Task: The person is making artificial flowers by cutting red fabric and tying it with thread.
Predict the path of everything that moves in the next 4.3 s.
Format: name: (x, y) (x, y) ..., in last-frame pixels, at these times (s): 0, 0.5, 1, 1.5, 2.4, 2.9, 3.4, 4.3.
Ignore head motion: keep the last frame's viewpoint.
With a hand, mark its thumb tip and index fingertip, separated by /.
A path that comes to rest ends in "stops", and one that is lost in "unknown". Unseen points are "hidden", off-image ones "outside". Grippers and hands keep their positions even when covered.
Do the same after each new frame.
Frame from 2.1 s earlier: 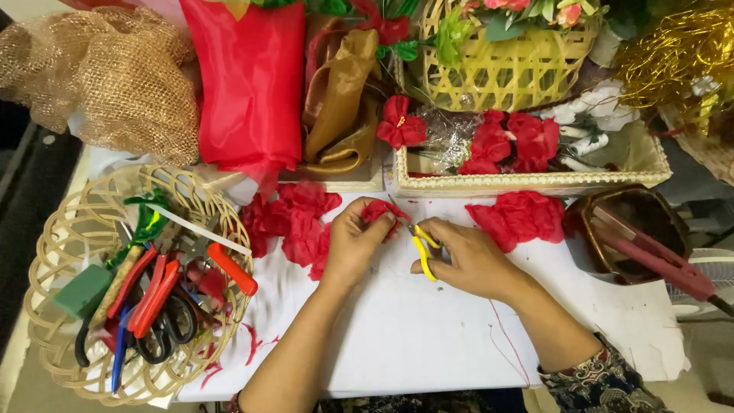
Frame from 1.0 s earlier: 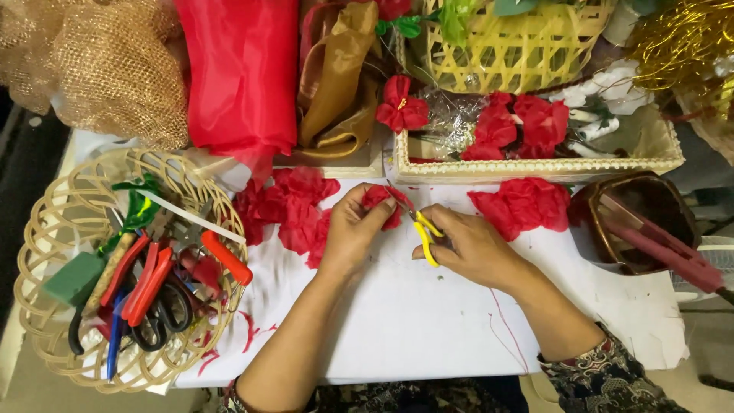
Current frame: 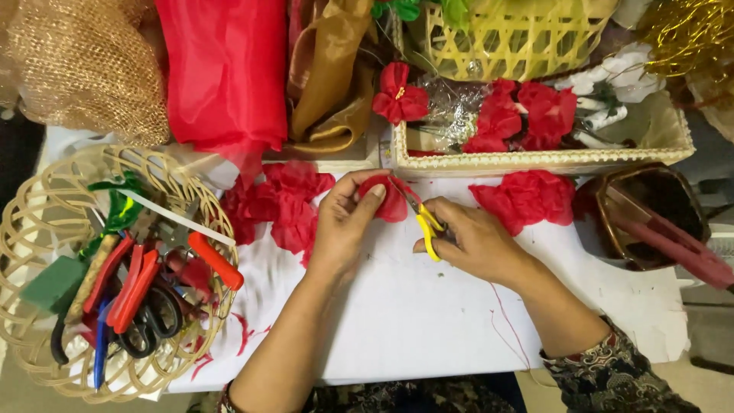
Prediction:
red fabric petal: (387, 196) (388, 203) (385, 201) (391, 209) (392, 212) stops
left hand: (379, 188)/(382, 169) (389, 191)/(388, 178) (384, 188)/(384, 179) (395, 198)/(398, 192) (394, 199)/(398, 194) (398, 202)/(402, 197) stops
right hand: (430, 244)/(423, 217) (428, 245)/(420, 216) (435, 239)/(424, 217) (431, 247)/(422, 220) (435, 246)/(425, 220) (428, 253)/(423, 218) (430, 254)/(425, 218) (449, 242)/(432, 218)

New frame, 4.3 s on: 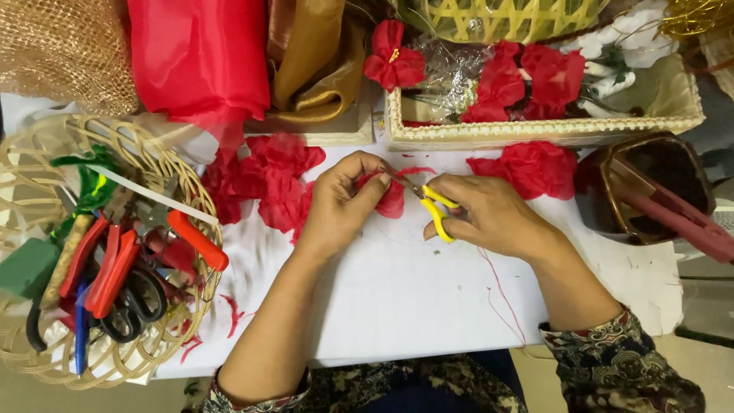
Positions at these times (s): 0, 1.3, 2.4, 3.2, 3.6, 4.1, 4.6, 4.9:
yellow-handled scissors: (427, 200) (434, 189) (426, 198) (425, 197) (425, 200) (430, 200) (439, 186) (432, 189)
red fabric petal: (385, 193) (375, 169) (388, 192) (386, 192) (386, 194) (388, 190) (373, 155) (368, 156)
left hand: (388, 181)/(391, 176) (365, 165)/(362, 140) (389, 179)/(394, 168) (385, 176)/(388, 169) (386, 178)/(389, 170) (387, 173)/(391, 163) (361, 168)/(355, 131) (347, 161)/(346, 127)
right hand: (445, 221)/(428, 195) (425, 222)/(427, 183) (434, 231)/(423, 192) (434, 227)/(422, 199) (438, 228)/(422, 198) (427, 225)/(421, 194) (435, 216)/(440, 177) (432, 219)/(439, 182)

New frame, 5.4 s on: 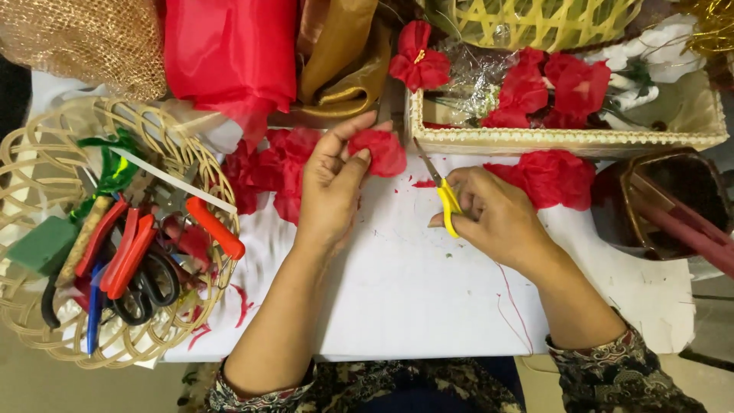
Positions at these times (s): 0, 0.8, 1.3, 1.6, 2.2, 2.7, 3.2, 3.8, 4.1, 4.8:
yellow-handled scissors: (443, 192) (431, 220) (431, 220) (434, 210) (416, 194) stops
red fabric petal: (378, 153) (421, 200) (434, 191) (473, 159) (461, 168) (419, 163) (408, 110) hidden hidden (429, 125)
left hand: (366, 154)/(369, 113) (409, 210)/(409, 124) (427, 213)/(415, 125) (441, 252)/(445, 206) (447, 207)/(434, 169) (408, 177)/(405, 175) (386, 136)/(375, 137) (393, 37)/(370, 46) (368, 66)/(347, 73) (412, 138)/(407, 110)
right hand: (448, 218)/(456, 194) (440, 200)/(453, 157) (450, 187)/(452, 176) (491, 160)/(499, 155) (478, 172)/(479, 162) (484, 166)/(485, 153) (384, 377)/(366, 340) outside/(297, 373) outside (462, 197)/(454, 189)

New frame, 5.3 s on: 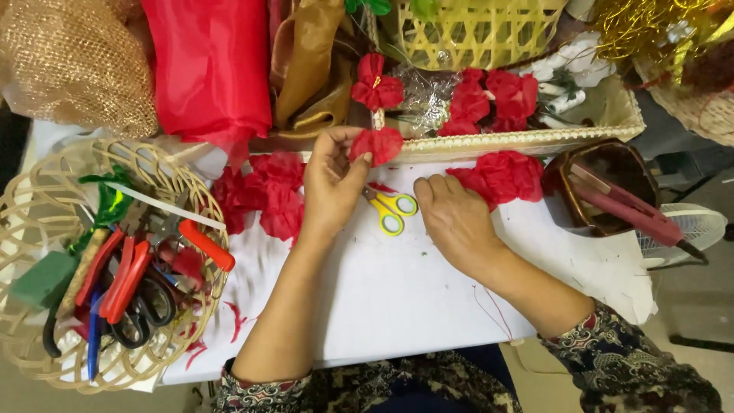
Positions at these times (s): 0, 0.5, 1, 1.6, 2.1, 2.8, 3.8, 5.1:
red fabric petal: (376, 146) (376, 147) (367, 157) (375, 164) (387, 172) stops
needle with red thread: (485, 297) (487, 303) (471, 322) (421, 265) stops
left hand: (366, 154)/(358, 132) (369, 159)/(358, 122) (368, 158)/(369, 148) (391, 168)/(387, 156) (395, 180)/(389, 167) (393, 177)/(391, 170) stops
right hand: (433, 199)/(427, 191) (440, 195)/(434, 195) (512, 300)/(505, 310) (420, 176)/(415, 169) (417, 181)/(408, 158) (420, 181)/(407, 162) (419, 183)/(409, 173) (420, 182)/(412, 177)

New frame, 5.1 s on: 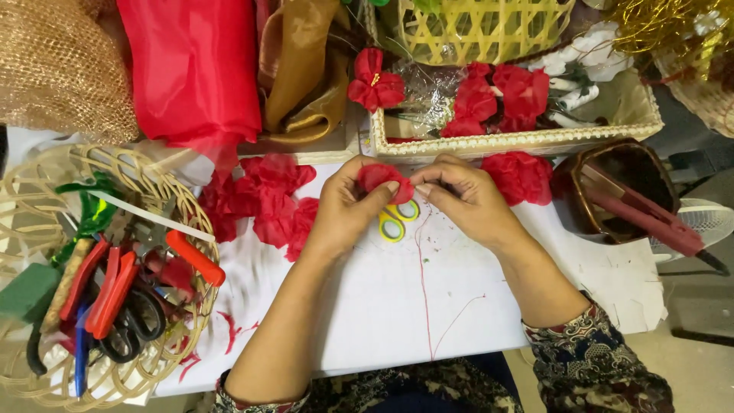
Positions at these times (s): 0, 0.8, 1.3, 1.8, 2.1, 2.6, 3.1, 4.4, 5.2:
yellow-handled scissors: (387, 213) (387, 213) (387, 213) (387, 213) (382, 210) (402, 198) (413, 203) (409, 203) (401, 214)
red fabric petal: (385, 182) (389, 186) (393, 185) (385, 185) (362, 168) (349, 165) (363, 175) (373, 182) (336, 161)
needle with red thread: (423, 278) (424, 278) (424, 278) (436, 281) (421, 286) (409, 278) (406, 278) (397, 277) (393, 275)
left hand: (396, 186)/(394, 176) (395, 186)/(394, 178) (393, 187)/(401, 182) (392, 183)/(391, 171) (375, 167)/(370, 164) (356, 159)/(351, 168) (371, 168)/(371, 172) (384, 180)/(382, 180) (344, 154)/(344, 151)
right hand: (421, 187)/(412, 182) (423, 190)/(411, 181) (420, 189)/(411, 179) (428, 171)/(413, 168) (395, 227)/(392, 201) (430, 216)/(412, 188) (432, 236)/(423, 187) (413, 234)/(409, 191) (427, 232)/(416, 211)

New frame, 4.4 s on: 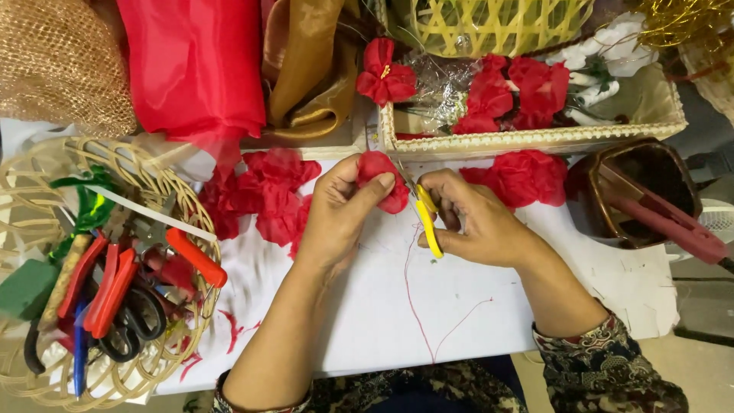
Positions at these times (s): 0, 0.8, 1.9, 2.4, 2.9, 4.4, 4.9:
red fabric petal: (383, 181) (345, 159) (394, 181) (391, 176) (392, 178) (400, 186) (401, 184)
left hand: (395, 179)/(392, 179) (353, 152)/(354, 149) (412, 178)/(408, 174) (404, 174)/(404, 174) (404, 175)/(403, 178) (418, 186)/(415, 178) (407, 183)/(411, 177)
right hand: (423, 234)/(419, 190) (436, 232)/(425, 210) (427, 192)/(425, 183) (427, 192)/(418, 181) (426, 189)/(416, 179) (432, 188)/(427, 179) (427, 189)/(420, 167)

